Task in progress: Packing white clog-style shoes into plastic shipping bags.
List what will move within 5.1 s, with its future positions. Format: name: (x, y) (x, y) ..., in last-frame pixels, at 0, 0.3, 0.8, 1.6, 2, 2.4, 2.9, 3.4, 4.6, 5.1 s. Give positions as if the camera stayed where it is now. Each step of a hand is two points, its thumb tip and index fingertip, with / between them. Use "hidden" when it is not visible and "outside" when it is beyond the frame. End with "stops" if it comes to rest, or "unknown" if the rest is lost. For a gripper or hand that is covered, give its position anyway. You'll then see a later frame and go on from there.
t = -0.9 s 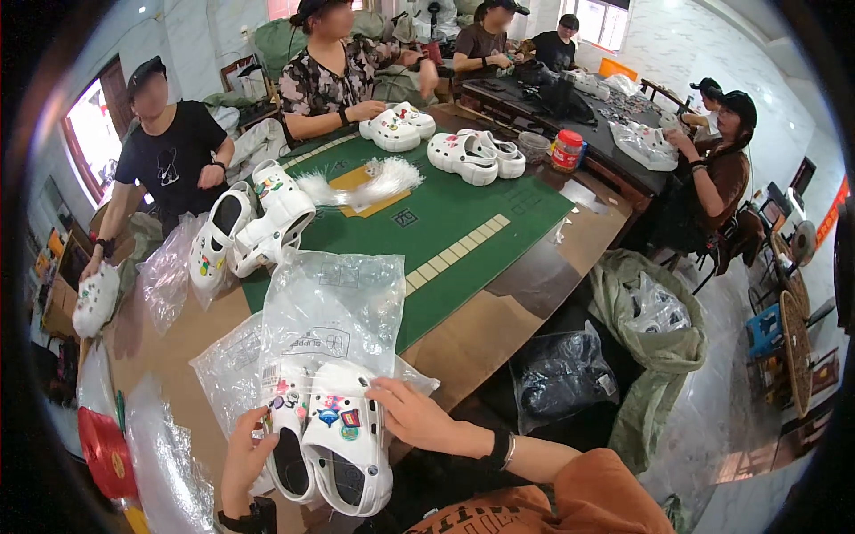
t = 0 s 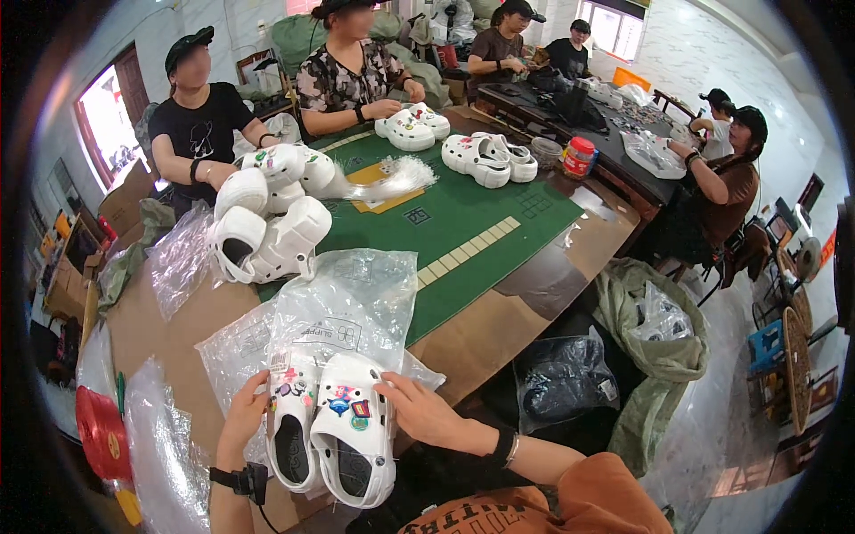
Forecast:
clear printed plastic bag: (345, 304) (345, 304) (345, 304) (345, 304) (345, 304) (345, 304) (345, 304) (345, 304) (346, 322) (339, 325)
left hand: (266, 396)/(266, 373) (266, 390)/(266, 372) (264, 388)/(270, 378) (263, 389)/(269, 379) (263, 393)/(270, 380) (262, 394)/(269, 379) (262, 394)/(268, 380) (263, 393)/(268, 378) (341, 454)/(312, 431) (338, 435)/(318, 423)
right hand: (401, 409)/(379, 384) (401, 409)/(380, 384) (404, 407)/(386, 382) (404, 407)/(384, 381) (405, 409)/(385, 382) (405, 409)/(386, 382) (406, 409)/(385, 382) (407, 407)/(388, 383) (407, 390)/(409, 386) (400, 398)/(386, 382)

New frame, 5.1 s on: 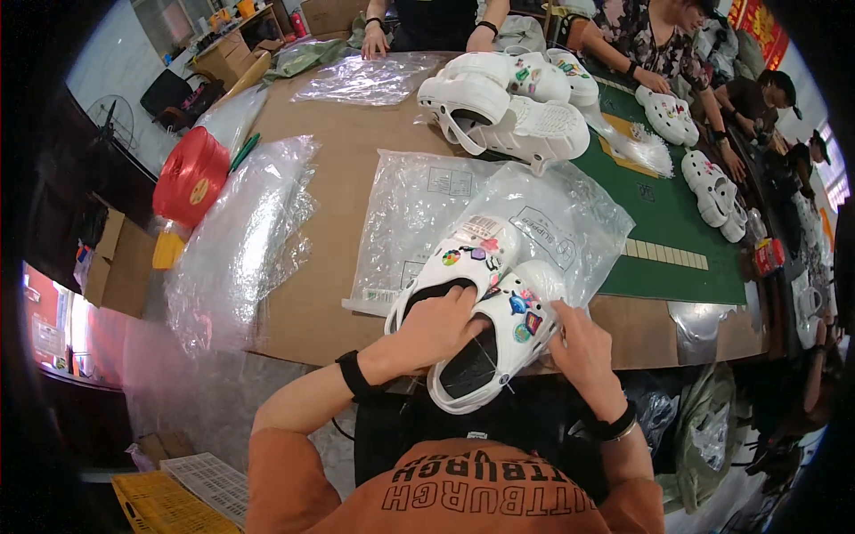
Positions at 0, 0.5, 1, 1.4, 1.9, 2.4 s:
clear printed plastic bag: (548, 230) (558, 221) (566, 220) (565, 215) (562, 223) (560, 228)
left hand: (480, 323)/(466, 299) (468, 325)/(458, 301) (462, 321)/(454, 302) (462, 311)/(454, 297) (467, 315)/(459, 299) (472, 327)/(467, 312)
right hand: (558, 332)/(559, 310) (525, 283)/(521, 271) (478, 262)/(483, 253) (476, 252)/(478, 248) (466, 243)/(468, 239) (463, 245)/(464, 241)

